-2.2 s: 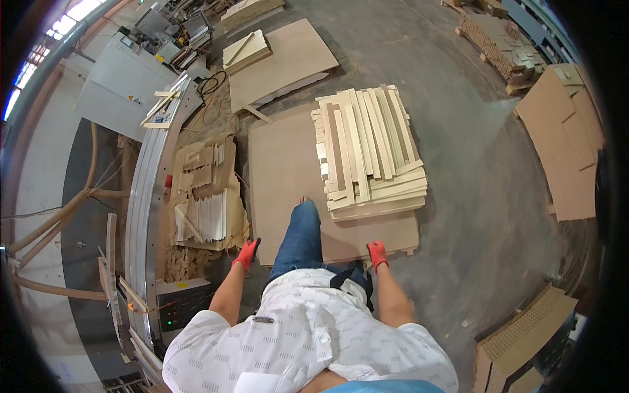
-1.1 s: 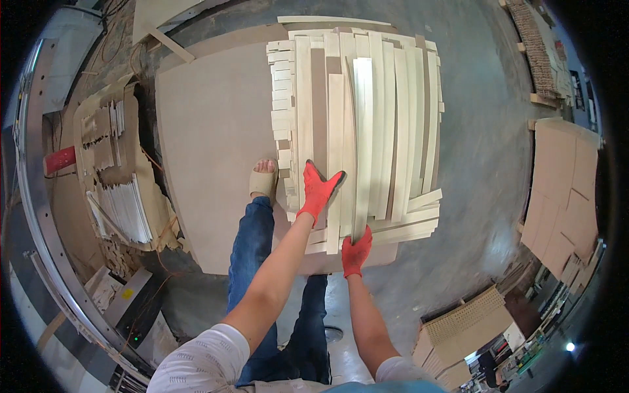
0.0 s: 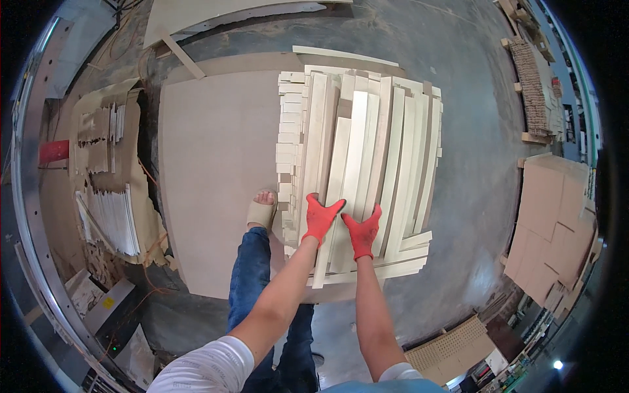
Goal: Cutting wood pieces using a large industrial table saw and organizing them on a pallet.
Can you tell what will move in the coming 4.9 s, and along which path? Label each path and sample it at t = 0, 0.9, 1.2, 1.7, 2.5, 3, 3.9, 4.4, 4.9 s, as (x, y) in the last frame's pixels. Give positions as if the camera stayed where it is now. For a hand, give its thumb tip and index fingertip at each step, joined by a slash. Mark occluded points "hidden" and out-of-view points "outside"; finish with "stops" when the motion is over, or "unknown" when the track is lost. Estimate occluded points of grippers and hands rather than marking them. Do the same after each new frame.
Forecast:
large bundle of pale wood strips: (351, 165) (357, 176) (341, 195) (328, 186) (352, 173) (215, 347) (73, 348) (47, 298) (45, 299)
left hand: (343, 201)/(316, 194) (321, 197)/(325, 195) (316, 197)/(313, 196) (291, 178)/(300, 179) (332, 214)/(330, 203) (273, 392)/(274, 319) (83, 354)/(81, 334) (52, 296)/(59, 291) (56, 299)/(56, 299)
right hand: (344, 214)/(374, 206) (345, 211)/(354, 201) (337, 211)/(356, 196) (326, 211)/(355, 188) (351, 233)/(371, 202) (336, 377)/(356, 332) (84, 357)/(76, 339) (51, 296)/(49, 276) (51, 282)/(47, 269)

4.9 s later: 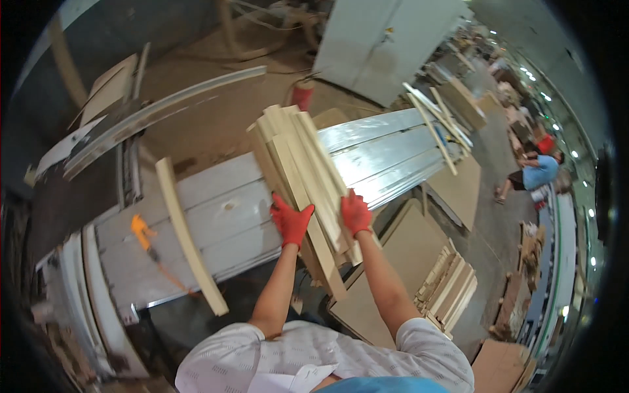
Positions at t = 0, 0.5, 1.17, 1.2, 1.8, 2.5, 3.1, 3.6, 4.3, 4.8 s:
large bundle of pale wood strips: (307, 187) (307, 199) stops
small stack of brown wood strips: hidden (264, 213) (258, 233) (261, 231) (249, 238) (246, 225) (254, 229) (245, 237) (249, 246) (236, 246)
left hand: (312, 206)/(273, 194) (288, 235)/(259, 224) (277, 262)/(278, 260) (274, 265)/(274, 264) (267, 274)/(260, 266) (265, 262)/(254, 252) (260, 263)/(265, 260) (260, 272)/(263, 264) (254, 273)/(252, 259) (259, 279)/(258, 271)
right hand: (342, 201)/(351, 192) (350, 201)/(355, 191) (320, 296)/(325, 287) (311, 296)/(316, 286) (288, 283)/(300, 273) (284, 287)/(304, 275) (272, 306)/(285, 297) (270, 298)/(282, 292) (288, 290)/(285, 286) (289, 273)/(286, 259)

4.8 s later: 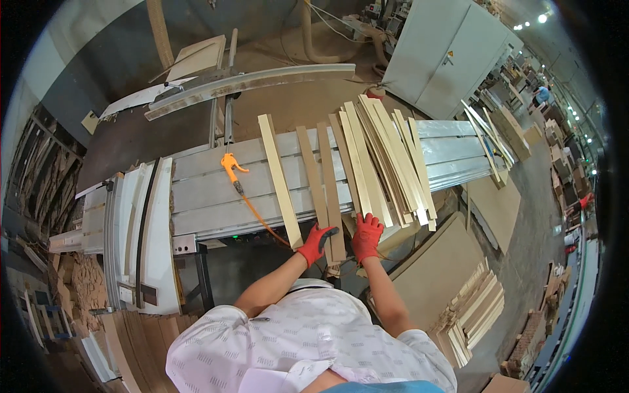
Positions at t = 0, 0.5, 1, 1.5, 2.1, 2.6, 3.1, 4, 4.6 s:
left hand: (334, 227)/(333, 222) (323, 218)/(334, 219) (333, 222)/(344, 224) (324, 221)/(336, 225) (305, 184)/(301, 157) (273, 175)/(260, 136) (270, 170)/(261, 139) (324, 209)/(317, 203) (321, 208)/(324, 208)
right hand: (359, 230)/(360, 216) (330, 248)/(336, 232) (335, 249)/(342, 234) (332, 250)/(337, 240) (329, 250)/(337, 241) (323, 249)/(331, 241) (323, 247)/(331, 238) (337, 242)/(335, 238) (349, 214)/(353, 206)

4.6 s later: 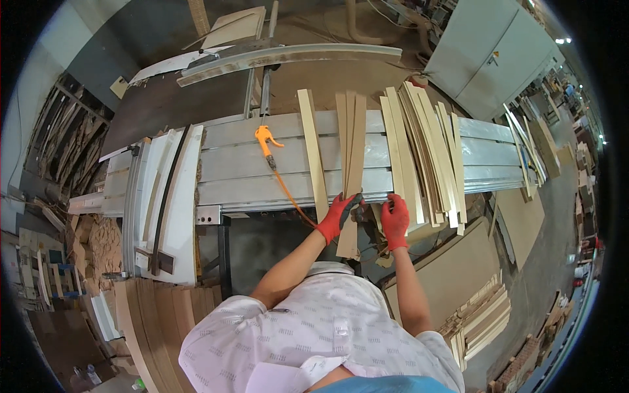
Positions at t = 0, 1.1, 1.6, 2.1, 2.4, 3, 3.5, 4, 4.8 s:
small stack of brown wood strips: (351, 172) (314, 167) (318, 177) (323, 177) (319, 176) (319, 182) (313, 176) (247, 121) (191, 91)
left hand: (355, 194)/(358, 194) (326, 192)/(330, 192) (325, 201)/(332, 201) (324, 200)/(334, 200) (320, 198)/(337, 200) (318, 198)/(326, 199) (329, 203)/(326, 198) (263, 216)/(255, 199) (220, 201)/(205, 188)
right hand: (383, 204)/(387, 197) (384, 212)/(396, 203) (336, 224)/(346, 214) (345, 223)/(348, 214) (329, 230)/(339, 212) (336, 229)/(338, 217) (318, 234)/(331, 215) (253, 132)/(261, 109) (199, 111)/(194, 92)

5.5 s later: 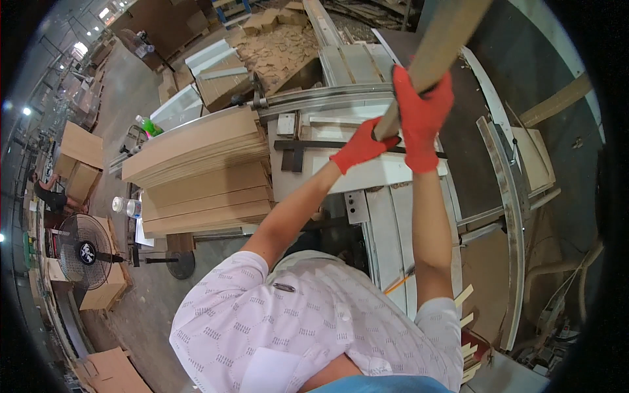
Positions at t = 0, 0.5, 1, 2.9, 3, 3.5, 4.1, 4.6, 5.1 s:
small stack of brown wood strips: (423, 69) (393, 77) (396, 75) (384, 139) (372, 141) (370, 143) (365, 143) (374, 138) (375, 136)
left hand: (398, 145)/(397, 131) (348, 145)/(351, 128) (308, 129)/(307, 122) (359, 141)/(370, 129) (347, 141)/(358, 129) (367, 145)/(376, 132) (368, 145)/(372, 134) (366, 145)/(372, 135) (364, 143)/(364, 120)
right hand: (398, 72)/(415, 63) (369, 91)/(381, 84) (369, 95)/(382, 88) (444, 146)/(444, 148) (428, 142)/(436, 151) (443, 142)/(443, 148) (429, 142)/(439, 138) (387, 145)/(393, 127) (384, 144)/(390, 128)

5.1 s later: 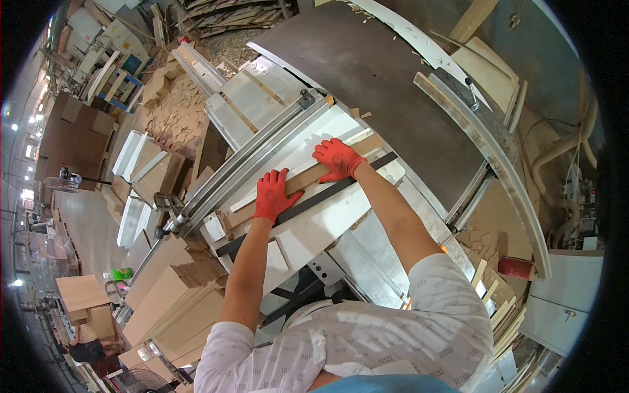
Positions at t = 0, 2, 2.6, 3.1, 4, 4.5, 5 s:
small stack of brown wood strips: (307, 178) (305, 175) (305, 177) (302, 179) (297, 180) (305, 176) (346, 199)
orange air blow gun: hidden (434, 262) (436, 234) (422, 259) (428, 240) (434, 248) (434, 248)
left hand: (300, 192)/(286, 169) (299, 187)/(285, 168) (301, 188)/(287, 169) (308, 186)/(293, 168) (246, 201)/(238, 183) (238, 204)/(237, 196) (267, 264)/(255, 247)
right hand: (321, 180)/(318, 158) (422, 265)/(441, 264) (446, 236)/(434, 234) (438, 259)/(427, 261) (420, 244)/(434, 232) (302, 184)/(300, 173) (357, 177)/(351, 172)

